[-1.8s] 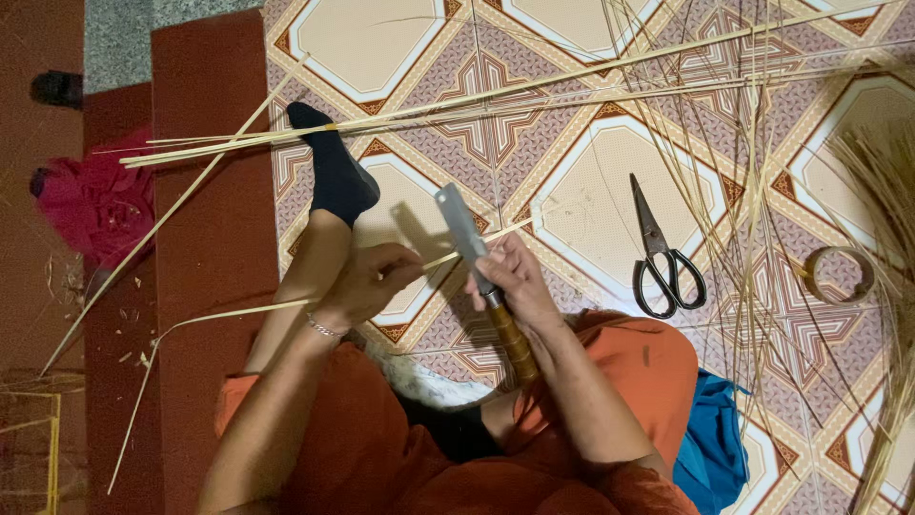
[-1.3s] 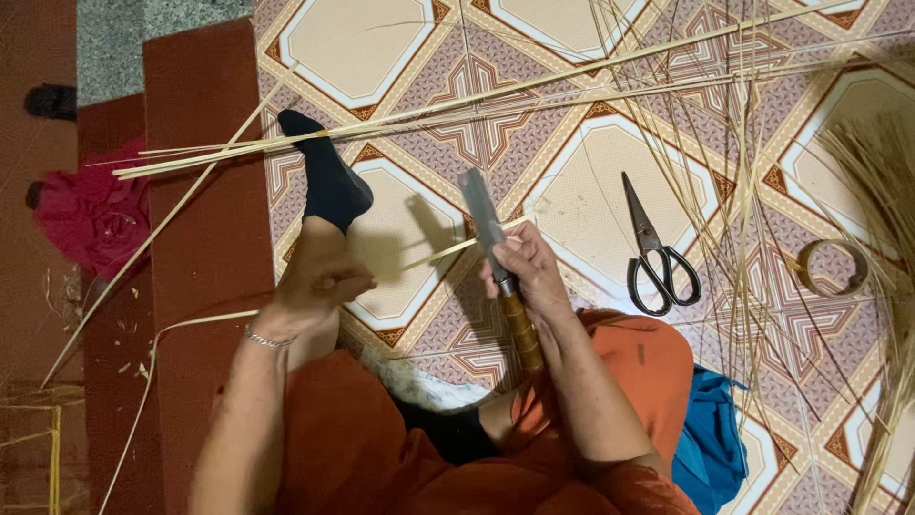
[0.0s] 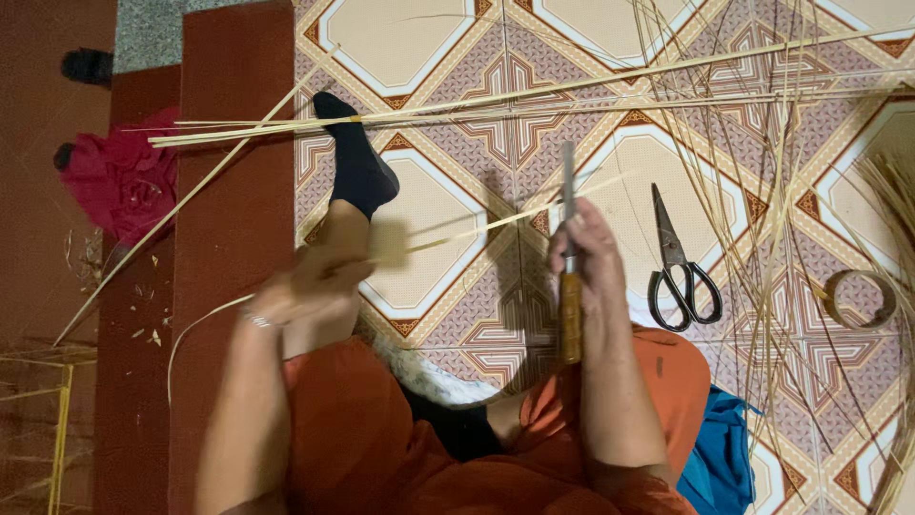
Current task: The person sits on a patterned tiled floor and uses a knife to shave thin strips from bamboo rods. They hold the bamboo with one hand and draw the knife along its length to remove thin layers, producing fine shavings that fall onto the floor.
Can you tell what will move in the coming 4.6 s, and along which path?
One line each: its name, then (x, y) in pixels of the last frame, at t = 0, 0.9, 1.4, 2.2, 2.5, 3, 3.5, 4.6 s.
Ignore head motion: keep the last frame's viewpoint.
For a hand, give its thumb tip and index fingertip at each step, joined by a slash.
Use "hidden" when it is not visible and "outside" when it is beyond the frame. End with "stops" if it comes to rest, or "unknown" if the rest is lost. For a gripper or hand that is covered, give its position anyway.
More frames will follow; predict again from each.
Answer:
cleaver knife with wooden handle: (569, 257) (496, 285) (519, 272) (545, 259) (557, 255) (494, 289) (530, 267) (516, 271)
thin bamboo strip: (322, 272) (346, 303) (343, 301) (322, 291) (302, 276) (336, 302) (313, 299) (301, 306)
left hand: (368, 273)/(371, 275) (446, 267)/(444, 271) (407, 277)/(422, 268) (356, 275)/(368, 267) (321, 270)/(340, 257) (462, 275)/(454, 272) (400, 264)/(412, 260) (415, 269)/(435, 261)
right hand: (567, 215)/(562, 197) (486, 264)/(493, 258) (517, 250)/(517, 246) (544, 231)/(544, 228) (557, 227)/(556, 222) (487, 268)/(488, 262) (527, 241)/(526, 240) (513, 244)/(511, 238)

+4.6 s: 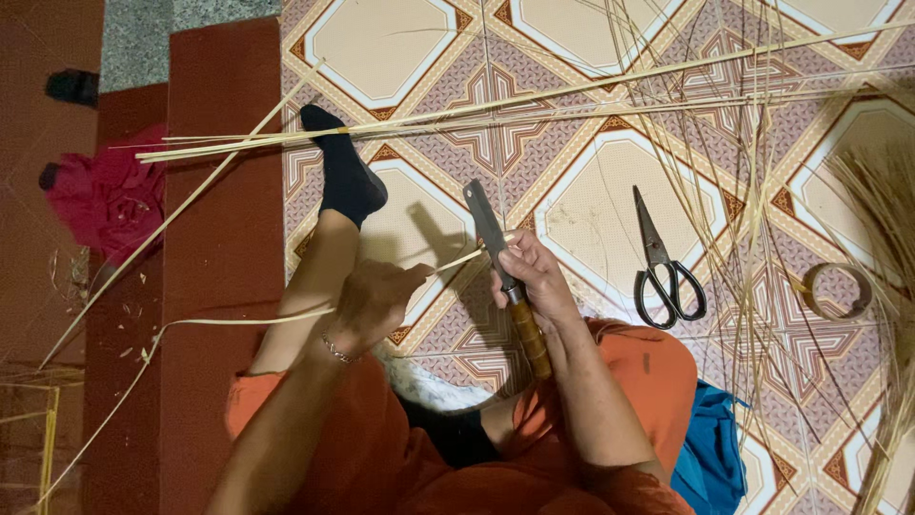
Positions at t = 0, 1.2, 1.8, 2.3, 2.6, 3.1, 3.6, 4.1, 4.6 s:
cleaver knife with wooden handle: (508, 279) (492, 287) (543, 288) (494, 293) (522, 279) (550, 262) (540, 263) (498, 289) (529, 270)
thin bamboo strip: (293, 318) (185, 246) (476, 61) (428, 278) (418, 277) (341, 288) (278, 288) (356, 286) (347, 284)
left hand: (407, 279)/(427, 271) (322, 231)/(333, 219) (417, 238)/(435, 230) (453, 273)/(459, 279) (436, 277)/(444, 274) (327, 298)/(337, 283) (257, 295)/(258, 288) (460, 261)/(460, 271) (396, 279)/(397, 273)
right hand: (504, 253)/(502, 247) (481, 257)/(469, 241) (533, 260)/(517, 213) (484, 272)/(489, 268) (515, 253)/(517, 255) (549, 233)/(545, 233) (537, 234)/(538, 234) (492, 263)/(492, 263) (527, 242)/(526, 240)

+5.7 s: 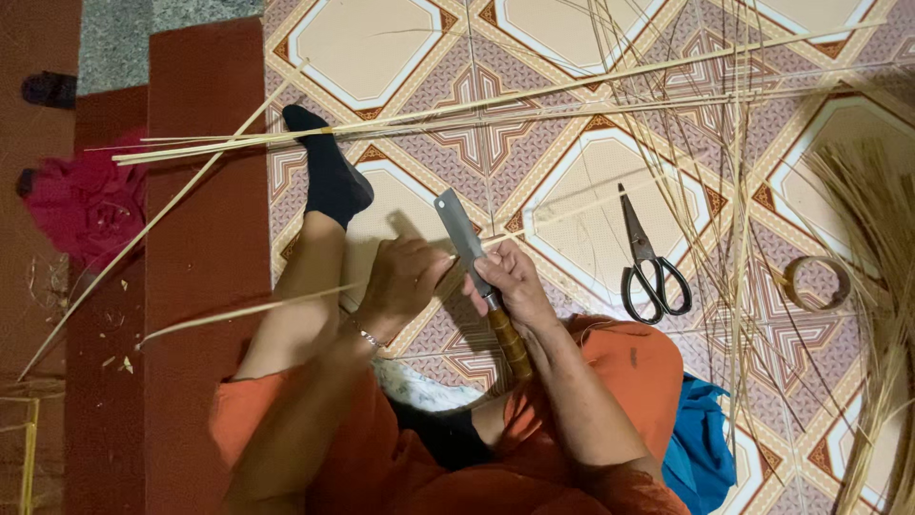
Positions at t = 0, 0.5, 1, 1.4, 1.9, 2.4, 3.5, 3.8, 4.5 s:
cleaver knife with wooden handle: (483, 285) (501, 275) (504, 270) (477, 288) (504, 275) (528, 264) (537, 258) (534, 260) (540, 296)
thin bamboo strip: (336, 290) (321, 304) (291, 316) (299, 319) (291, 324) (277, 321) (253, 309) (242, 311) (190, 319)
left hand: (443, 258)/(446, 261) (372, 291)/(376, 282) (308, 311)/(317, 306) (425, 281)/(427, 270) (416, 287)/(414, 290) (320, 311)/(327, 306) (377, 281)/(378, 280) (367, 255)/(367, 253) (306, 281)/(325, 277)
right hand: (480, 259)/(482, 260) (495, 246)/(497, 243) (500, 241)/(504, 239) (471, 266)/(474, 257) (498, 251)/(502, 243) (521, 237)/(528, 232) (538, 227)/(543, 223) (522, 231)/(524, 200) (538, 257)/(522, 226)

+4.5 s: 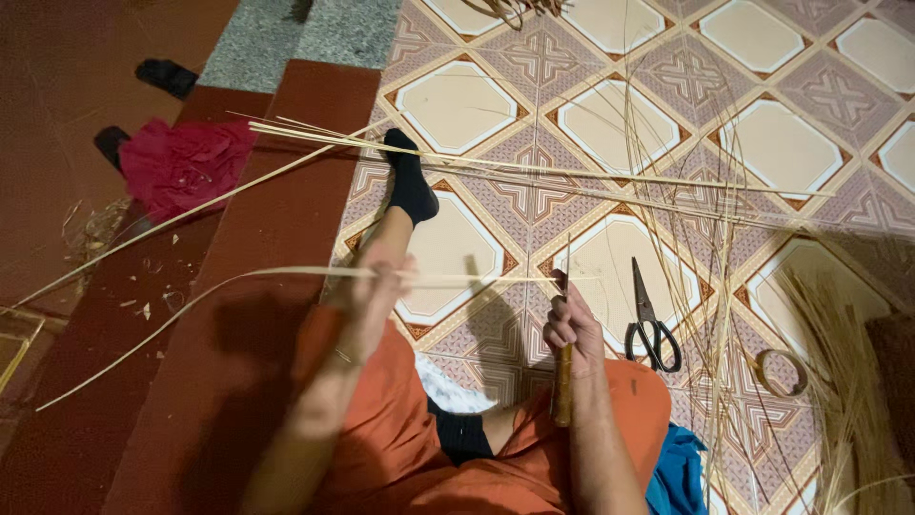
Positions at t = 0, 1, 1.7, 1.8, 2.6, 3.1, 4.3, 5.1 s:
cleaver knife with wooden handle: (565, 336) (533, 401) (567, 367) (576, 354) (564, 314) (565, 315) (594, 333) (593, 338)
thin bamboo strip: (279, 270) hidden (323, 284) (321, 291) (299, 280) (327, 270) (385, 269) (393, 263)
left hand: (388, 267)/(397, 271) (496, 72)/(462, 98) (364, 261)/(358, 278) (352, 272)/(348, 290) (378, 261)/(367, 252) (504, 279)/(502, 282) (562, 297)/(556, 297) (562, 300)/(560, 299)
right hand: (571, 302)/(560, 275) (514, 374)/(531, 345) (583, 333)/(552, 320) (596, 325)/(565, 303) (571, 283)/(550, 282) (580, 284)/(554, 273) (618, 308)/(579, 285) (615, 314)/(575, 293)

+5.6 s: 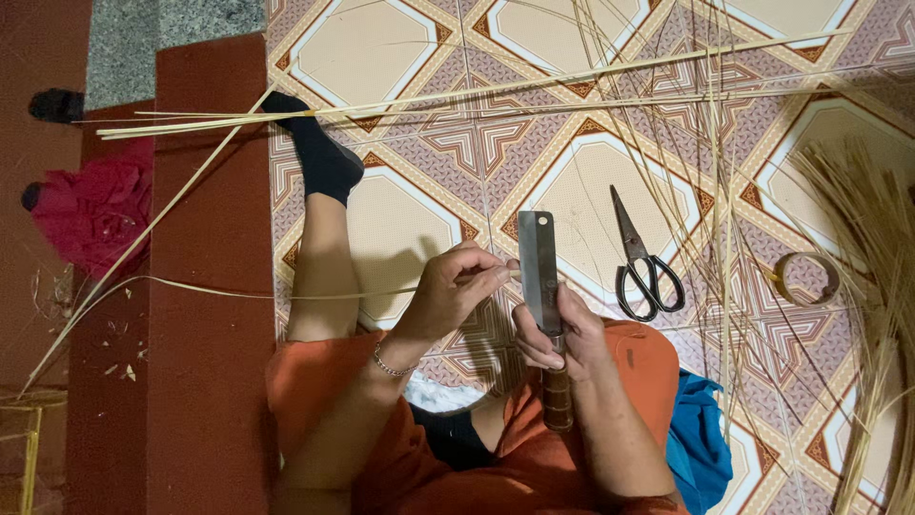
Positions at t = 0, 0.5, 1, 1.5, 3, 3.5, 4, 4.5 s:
left hand: (504, 275)/(504, 278) (502, 274)/(499, 278) (501, 271)/(502, 277) (501, 272)/(499, 279) (502, 275)/(501, 280) (501, 277)/(500, 282) (501, 276)/(495, 291) (497, 276)/(491, 291)

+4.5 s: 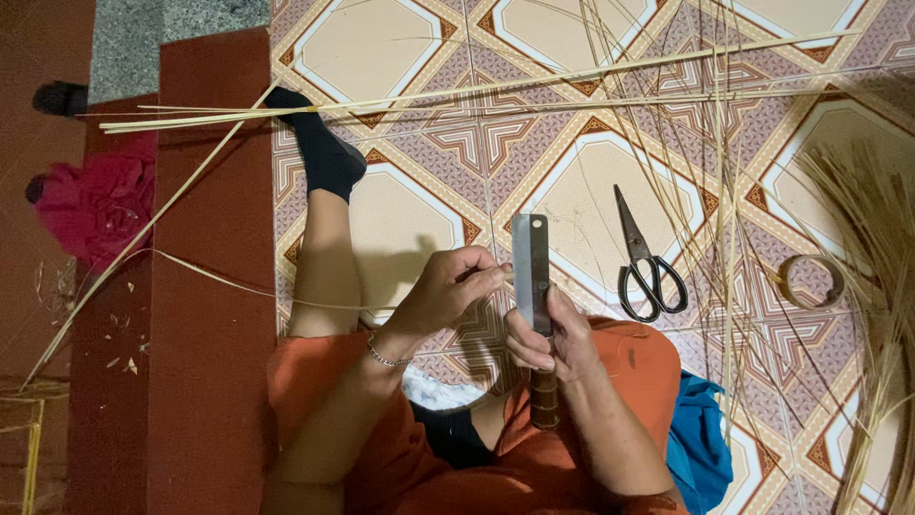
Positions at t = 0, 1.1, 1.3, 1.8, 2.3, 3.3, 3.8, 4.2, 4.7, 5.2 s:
cleaver knife with wooden handle: (536, 318) (533, 300) (536, 294) (547, 363) (542, 417) (544, 433) (545, 431) (544, 430) (534, 431) (526, 424)
thin bamboo strip: (272, 293) (269, 286) (267, 281) (253, 320) (237, 363) (237, 373) (238, 372) stops
left hand: (501, 274)/(495, 289) (492, 271)/(494, 271) (494, 274)/(495, 273) (502, 325)/(505, 318) (501, 362)/(501, 356) (498, 375)/(496, 374) (497, 374)/(498, 369) (495, 370)/(494, 366) (493, 368)/(491, 368) (491, 365)/(486, 367)
right hand: (557, 286)/(511, 274) (543, 256)/(512, 272) (543, 253)/(512, 271) (573, 337)/(510, 306) (569, 398)/(510, 348) (576, 402)/(516, 373) (575, 398)/(509, 362) (573, 398)/(508, 368) (566, 395)/(506, 381) (557, 394)/(504, 378)

